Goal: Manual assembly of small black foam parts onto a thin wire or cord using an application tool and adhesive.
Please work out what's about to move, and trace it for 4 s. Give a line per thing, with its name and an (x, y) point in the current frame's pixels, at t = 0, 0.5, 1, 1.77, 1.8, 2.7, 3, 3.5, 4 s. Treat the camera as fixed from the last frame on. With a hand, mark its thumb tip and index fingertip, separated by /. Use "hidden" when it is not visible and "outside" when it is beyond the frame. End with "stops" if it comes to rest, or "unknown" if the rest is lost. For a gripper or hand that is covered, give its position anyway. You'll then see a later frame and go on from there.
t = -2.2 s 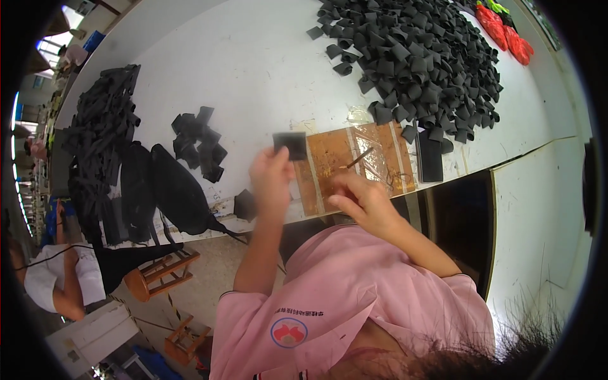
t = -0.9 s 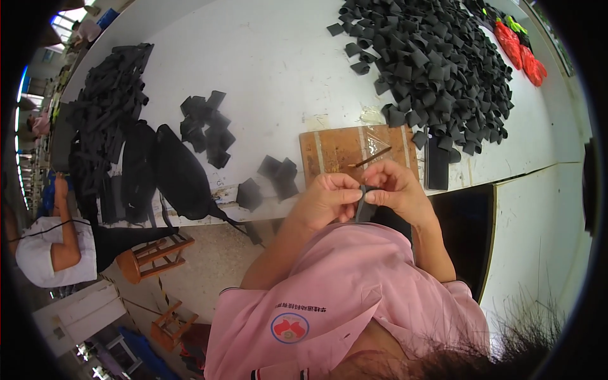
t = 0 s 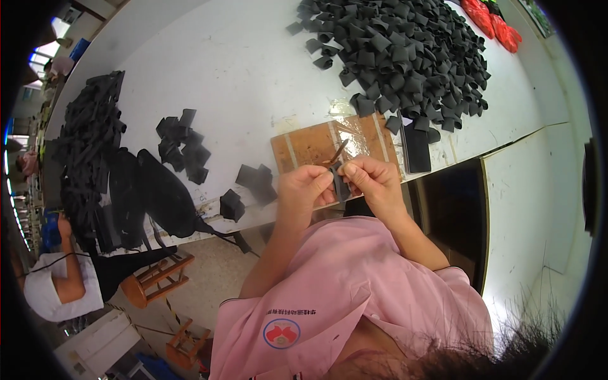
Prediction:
small black foam sleeve: (340, 182) (328, 167) (331, 172) (336, 149) (338, 148) (322, 145) (328, 148) (345, 144) (336, 144)
left hand: (329, 176)/(333, 177) (322, 173)/(321, 171) (317, 173)/(314, 164) (317, 145)/(312, 125) (318, 143)/(308, 119) (302, 143)/(303, 135) (306, 151)/(306, 141) (334, 146)/(337, 140) (328, 152)/(328, 141)
right hand: (346, 172)/(343, 174) (339, 179)/(342, 173) (342, 173)/(338, 173) (345, 135)/(347, 150) (345, 133)/(348, 148) (340, 155)/(344, 142) (350, 153)/(348, 140) (345, 154)/(345, 148) (341, 150)/(346, 146)

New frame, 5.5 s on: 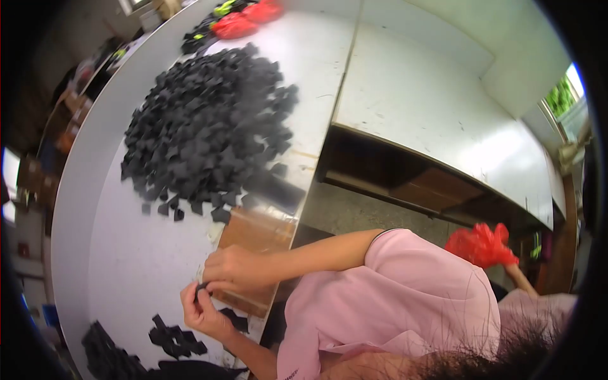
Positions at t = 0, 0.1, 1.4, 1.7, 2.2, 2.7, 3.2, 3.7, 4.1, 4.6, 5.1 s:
small black foam sleeve: (201, 290) (203, 283) (193, 281) (194, 287) (213, 284) (209, 279) (214, 278) stops
left hand: (200, 289)/(197, 283) (200, 286)/(198, 279) (186, 280)/(181, 271) (187, 284)/(183, 277) (219, 283)/(214, 277) (210, 283)/(198, 273) (214, 277)/(210, 271) (214, 279)/(213, 278) (216, 279)/(221, 279) (217, 278)/(227, 281) (220, 279)/(231, 279)
right hand: (214, 288)/(213, 280) (215, 287)/(214, 277) (412, 328)/(414, 331) (414, 308)/(416, 310) (379, 259)/(381, 258) (377, 250)/(379, 248) (284, 246)/(276, 235) (221, 279)/(214, 275) (219, 279)/(221, 274) (220, 280)/(219, 274) (224, 276)/(218, 267)

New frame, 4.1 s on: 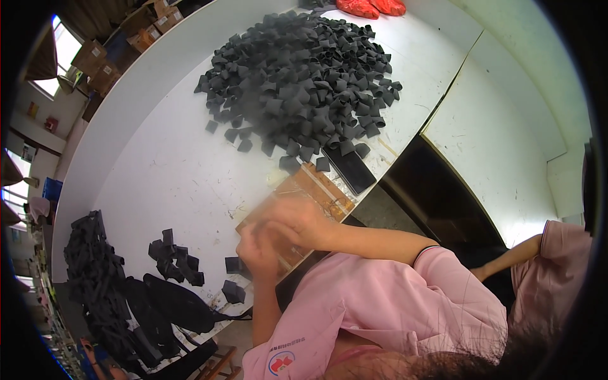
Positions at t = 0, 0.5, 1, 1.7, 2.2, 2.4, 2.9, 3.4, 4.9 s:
small black foam sleeve: (259, 228) (259, 226) (262, 224) (262, 225) (237, 229) (171, 204) hidden hidden hidden
small black foam sleeve: hidden hidden hidden hidden hidden (250, 267) (250, 267) (250, 267) (277, 245)
left hand: (261, 226)/(264, 227) (262, 225)/(269, 232) (265, 226)/(273, 231) (266, 227)/(275, 234) (239, 235)/(249, 242) (187, 197)/(198, 196) (209, 232)/(202, 222) (238, 264)/(231, 265) (264, 261)/(268, 259)
right hand: (270, 226)/(274, 222) (270, 227)/(271, 221) (275, 225)/(272, 214) (339, 223)/(335, 216) (344, 229)/(342, 225) (344, 229)/(342, 227) (348, 227)/(347, 228) (347, 227)/(350, 228) (265, 247)/(259, 241)

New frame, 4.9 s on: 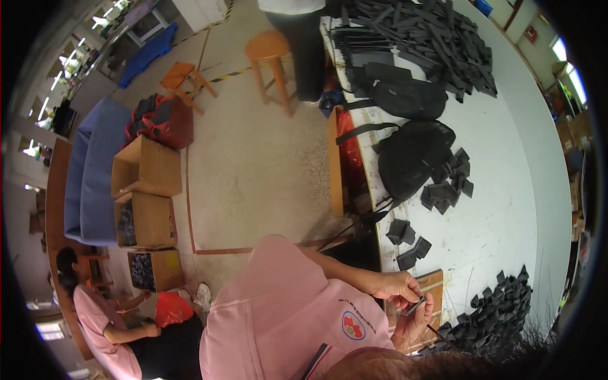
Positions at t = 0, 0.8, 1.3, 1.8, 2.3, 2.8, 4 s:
small black foam sleeve: (415, 306) (420, 282) (417, 264) (419, 270) (407, 278) (383, 312) (427, 320)
left hand: (419, 301)/(417, 301) (417, 278)/(416, 276) (412, 268)/(418, 258) (409, 266)/(411, 262) (400, 284)/(409, 276) (389, 311)/(397, 308) (444, 323)/(449, 322)
right hand: (425, 304)/(428, 295) (424, 279)/(423, 276) (416, 267)/(419, 267) (426, 269)/(417, 270) (412, 272)/(400, 263) (395, 310)/(387, 313) (451, 338)/(440, 338)

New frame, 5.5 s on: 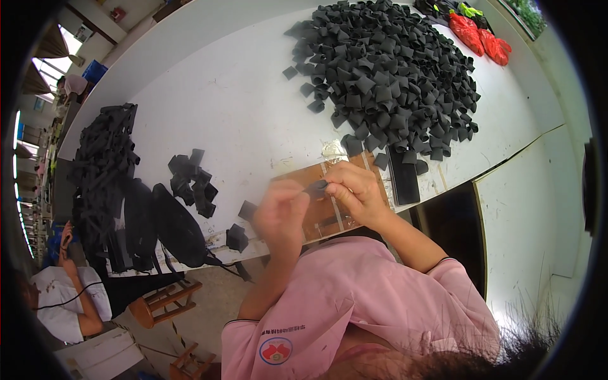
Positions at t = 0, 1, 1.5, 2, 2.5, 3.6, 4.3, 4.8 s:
small black foam sleeve: (316, 189) (317, 196) (312, 194) (317, 192) (379, 66) hidden hidden hidden
small black foam sleeve: (248, 211) (248, 211) (248, 211) (248, 211) (248, 211) (320, 226) (319, 212) (325, 211)
left hand: (302, 196)/(300, 197) (306, 204)/(302, 206) (304, 197)/(300, 194) (314, 195)/(313, 191) (250, 204)/(243, 200) (309, 224)/(310, 225) (308, 217)/(305, 212) (312, 211)/(310, 200)
right hand: (327, 189)/(325, 184) (324, 200)/(321, 186) (323, 196)/(322, 185) (320, 198)/(321, 191) (392, 105)/(378, 109) (321, 211)/(320, 216) (327, 215)/(327, 212) (331, 200)/(334, 211)

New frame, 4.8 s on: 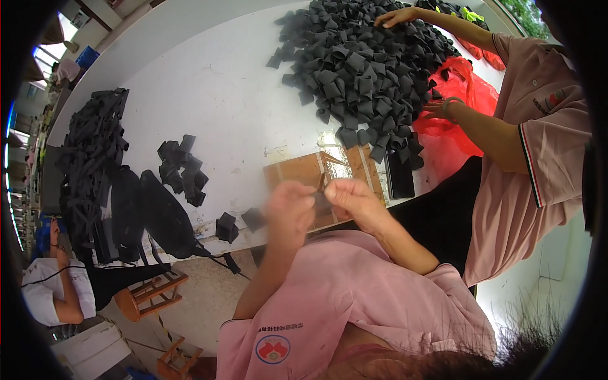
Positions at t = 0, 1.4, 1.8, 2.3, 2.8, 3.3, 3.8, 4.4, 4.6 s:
small black foam sleeve: (321, 199) (310, 181) (312, 182) (315, 179) hidden hidden hidden hidden hidden
small black foam sleeve: (254, 219) (254, 219) (254, 219) (254, 219) (255, 215) (308, 224) (313, 239) (308, 213) (312, 209)
left hand: (306, 200)/(305, 189) (291, 184)/(293, 180) (293, 185)/(294, 181) (318, 180)/(312, 178) (256, 219)/(250, 217) (297, 228)/(289, 212) (305, 229)/(306, 228) (304, 213)/(302, 211) (307, 210)/(301, 204)
right hand: (327, 188)/(330, 200) (323, 182)/(325, 176) (323, 182)/(325, 176) (328, 174)/(335, 171) (398, 101)/(390, 100) (315, 208)/(312, 209) (313, 224)/(313, 222) (315, 212)/(315, 209) (321, 208)/(322, 204)

